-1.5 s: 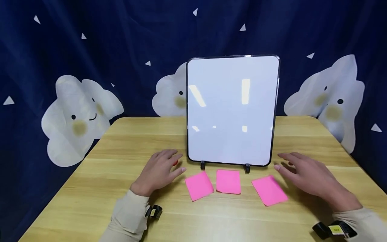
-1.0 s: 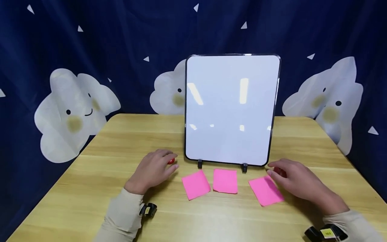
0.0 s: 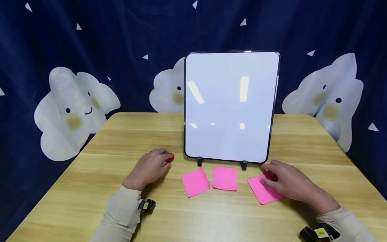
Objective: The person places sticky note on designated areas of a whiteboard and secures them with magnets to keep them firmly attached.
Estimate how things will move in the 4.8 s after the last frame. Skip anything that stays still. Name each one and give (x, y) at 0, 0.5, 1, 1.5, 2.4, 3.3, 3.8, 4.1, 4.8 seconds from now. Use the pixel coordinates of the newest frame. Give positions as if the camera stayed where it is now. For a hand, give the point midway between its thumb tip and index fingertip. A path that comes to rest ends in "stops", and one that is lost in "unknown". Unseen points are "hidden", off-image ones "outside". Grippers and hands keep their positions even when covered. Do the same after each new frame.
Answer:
pink sticky note: (265, 189) (265, 189) (264, 189) (265, 189) (257, 182) (255, 176) (254, 170) (256, 169) (255, 150)
right hand: (260, 177) (263, 180) (264, 179) (265, 178) (265, 174) (264, 170) (259, 164) (261, 162) (262, 144)

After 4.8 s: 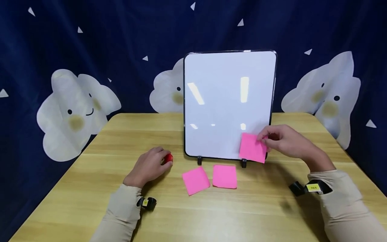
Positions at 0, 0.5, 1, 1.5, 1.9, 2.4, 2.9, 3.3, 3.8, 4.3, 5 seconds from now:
pink sticky note: (253, 148) (257, 131) (255, 122) (257, 118) (257, 115) (258, 114) (258, 112) (258, 111) stops
round red magnet: (169, 158) (172, 152) (175, 150) (186, 142) (195, 134) (204, 127) (214, 119) (218, 116) (229, 112) (233, 109) (241, 103)
left hand: (169, 159) (172, 154) (175, 153) (186, 144) (195, 136) (205, 127) (214, 120) (219, 116) (230, 112) (234, 109) (243, 102)
right hand: (260, 142) (265, 125) (264, 116) (266, 111) (266, 111) (267, 110) (267, 107) stops

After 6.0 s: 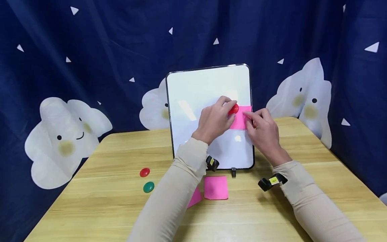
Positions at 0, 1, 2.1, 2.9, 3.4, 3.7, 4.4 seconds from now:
left hand: (235, 108) (237, 106) (240, 104) (225, 116) (212, 129) (208, 139) (203, 153)
right hand: (245, 116) (243, 116) (243, 116) (240, 119) (229, 129) (223, 134) (208, 159)

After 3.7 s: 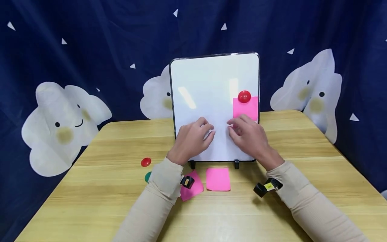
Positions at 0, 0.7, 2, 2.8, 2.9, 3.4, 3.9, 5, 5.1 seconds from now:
left hand: (212, 131) (207, 145) (189, 155) (159, 150) (156, 150) (149, 153) (147, 157) (147, 162) (147, 163)
right hand: (228, 126) (212, 151) (207, 172) (208, 177) (209, 177) (215, 178) (211, 179) (215, 179) (215, 179)

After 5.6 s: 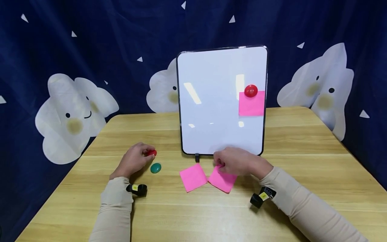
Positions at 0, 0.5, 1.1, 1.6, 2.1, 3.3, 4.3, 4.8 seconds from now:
pink sticky note: (223, 179) (223, 178) (222, 177) (220, 173) (219, 171) (217, 159) (218, 142) (221, 139)
round red magnet: (152, 153) (152, 152) (151, 151) (151, 151) (151, 148) (151, 148) (155, 147) (158, 147)
left hand: (153, 154) (152, 151) (153, 150) (153, 150) (153, 149) (153, 149) (156, 148) (159, 148)
right hand: (217, 170) (217, 169) (217, 168) (216, 163) (216, 160) (217, 150) (222, 136) (226, 131)

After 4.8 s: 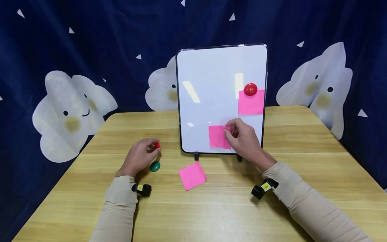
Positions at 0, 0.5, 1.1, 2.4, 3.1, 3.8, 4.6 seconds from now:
round red magnet: (157, 145) (160, 145) (162, 145) (164, 145) (166, 144) (174, 130) (195, 126)
left hand: (158, 146) (162, 146) (164, 147) (164, 147) (167, 145) (176, 131) (197, 127)

